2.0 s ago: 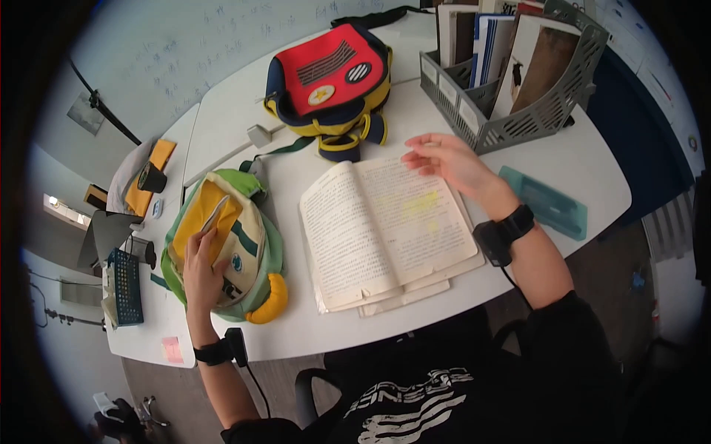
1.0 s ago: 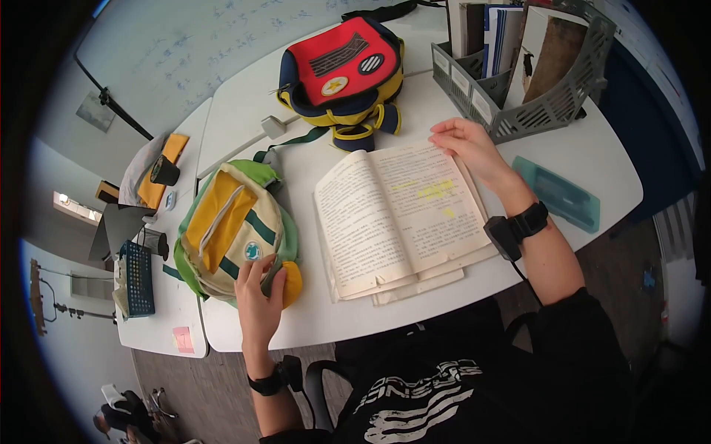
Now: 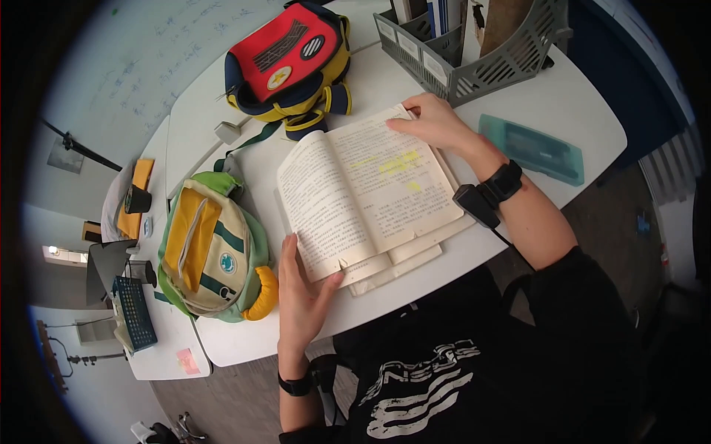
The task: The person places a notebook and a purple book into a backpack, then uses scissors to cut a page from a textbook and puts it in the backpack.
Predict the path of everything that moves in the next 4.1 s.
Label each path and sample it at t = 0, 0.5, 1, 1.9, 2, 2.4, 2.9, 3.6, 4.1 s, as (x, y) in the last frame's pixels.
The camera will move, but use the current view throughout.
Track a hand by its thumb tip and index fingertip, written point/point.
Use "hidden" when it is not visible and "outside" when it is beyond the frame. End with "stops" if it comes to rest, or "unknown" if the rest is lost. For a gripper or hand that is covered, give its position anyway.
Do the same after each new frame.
open textbook with yellow highlights: (362, 191) (363, 190) (348, 178) (352, 129) (353, 128) (351, 118) (353, 113) (355, 107) (374, 64)
worn stack of printed booklets: (394, 264) (394, 264) (394, 264) (394, 264) (394, 264) (388, 228) (393, 222) (372, 219) (392, 203)
left hand: (337, 275)/(294, 238) (332, 278)/(293, 238) (320, 270)/(279, 239) (320, 234)/(286, 222) (326, 231)/(287, 223) (362, 241)/(315, 198) (417, 284)/(343, 176) (305, 262)/(319, 237) (395, 243)/(336, 211)
right hand: (391, 127)/(401, 115) (388, 115)/(387, 107) (382, 113)/(371, 108) (406, 75)/(385, 78) (407, 73)/(387, 76) (412, 68)/(394, 71) (417, 65)/(394, 66) (421, 63)/(397, 63) (442, 52)/(408, 52)

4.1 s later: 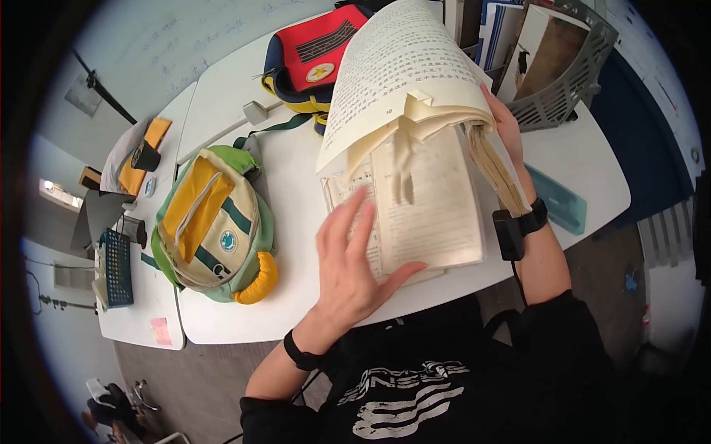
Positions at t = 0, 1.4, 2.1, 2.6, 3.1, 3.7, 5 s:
open textbook with yellow highlights: (422, 83) (405, 117) (395, 119) (375, 149) (369, 197) (383, 192) (368, 201)
worn stack of printed booklets: (417, 216) (392, 236) (392, 237) (317, 273) (305, 334) (287, 249) (229, 225)
left hand: (409, 255)/(371, 211) (349, 254)/(329, 259) (368, 250)/(341, 248) (285, 286)/(284, 271) (274, 351)/(268, 333) (240, 297)/(231, 264) (205, 253)/(205, 240)
right hand: (485, 88)/(455, 81) (475, 92)/(449, 85) (465, 95)/(442, 89) (439, 108)/(422, 108) (413, 143)/(414, 136) stops

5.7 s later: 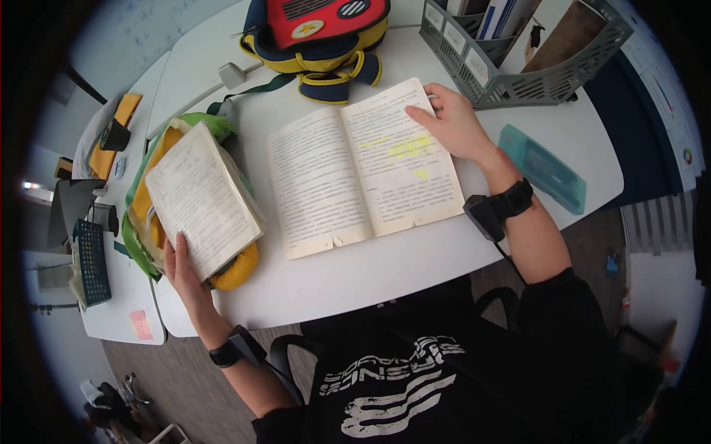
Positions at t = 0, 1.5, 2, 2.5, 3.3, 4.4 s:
open textbook with yellow highlights: (360, 170) (345, 176) stops
blue-handled scissors: hidden (448, 158) (448, 158) (440, 123) (443, 116) (429, 118)
right hand: (409, 108)/(413, 99) (414, 117)/(408, 89) (425, 94)/(427, 75) (429, 116)/(423, 93) (435, 117)/(430, 97) (430, 121)/(427, 106)

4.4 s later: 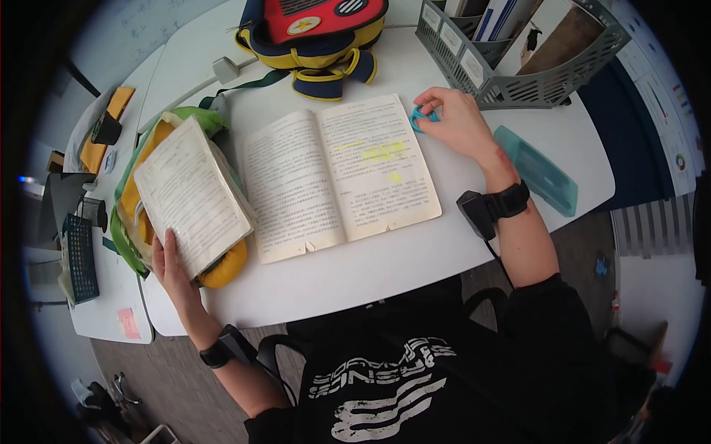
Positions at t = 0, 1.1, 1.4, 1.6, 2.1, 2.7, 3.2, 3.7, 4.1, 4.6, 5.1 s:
worn stack of printed booklets: (192, 198) (192, 196) (192, 196) (193, 196) (190, 196) (191, 197) (192, 195) (191, 196) (155, 176) (189, 123) (262, 89)
blue-handled scissors: (423, 118) (437, 80) (443, 75) (446, 67) (419, 76) (386, 121) (398, 110) (402, 107) (404, 108) (406, 103) (426, 75)
left hand: (166, 236)/(165, 223) (167, 234)/(165, 220) (167, 235)/(166, 219) (168, 234)/(167, 218) (166, 234)/(165, 220) (166, 233)/(166, 218) (167, 233)/(166, 219) (165, 233)/(164, 219) (135, 242)/(129, 222) (155, 199)/(148, 170) (225, 154)/(213, 125)
right hand: (424, 120)/(421, 105) (448, 75)/(437, 65) (452, 74)/(443, 58) (452, 71)/(446, 48) (429, 78)/(422, 65) (405, 99)/(391, 91) (416, 93)/(406, 84) (417, 103)/(401, 89) (423, 107)/(413, 98) (426, 107)/(429, 96) (405, 94)/(393, 109)

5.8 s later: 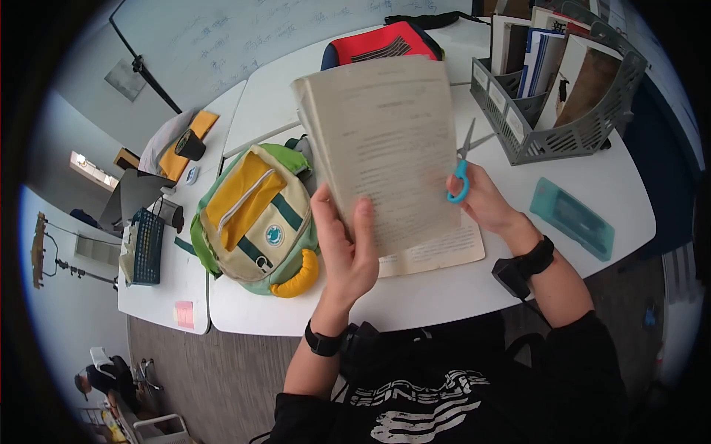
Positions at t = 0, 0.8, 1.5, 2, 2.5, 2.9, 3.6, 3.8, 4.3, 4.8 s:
worn stack of printed booklets: (383, 153) (393, 167) (401, 187) (444, 123) (437, 130) (436, 133) stops
blue-handled scissors: (462, 166) (453, 158) (439, 164) (488, 127) (476, 129) (472, 131) (475, 139) stops
left hand: (366, 204)/(342, 176) (291, 238)/(290, 225) (286, 252)/(286, 246) (277, 241)/(277, 238) (284, 249)/(280, 245) (286, 246)/(280, 245) (300, 216)/(294, 211) (306, 225)/(296, 214) (307, 224)/(299, 217) (303, 220)/(296, 219)
right hand: (439, 183)/(431, 163) (434, 177)/(427, 164) (429, 188)/(431, 185) (468, 141)/(473, 139) (460, 145)/(465, 144) (455, 147)/(461, 147) (449, 152)/(459, 155) stops

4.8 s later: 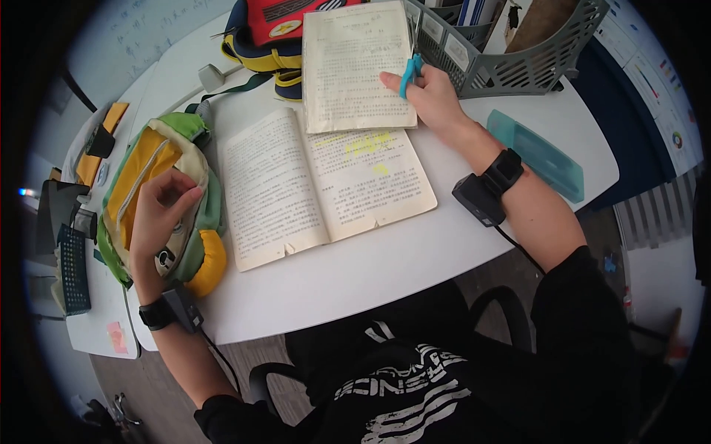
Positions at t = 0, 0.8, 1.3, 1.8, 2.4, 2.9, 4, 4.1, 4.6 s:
blue-handled scissors: (413, 64) (413, 69) (414, 65) (420, 61) (419, 64) (420, 67) (419, 77) stops
right hand: (382, 79)/(393, 87) (381, 88)/(392, 83) (382, 79)/(392, 77) (383, 76)/(391, 68) (382, 78)/(388, 62) stops

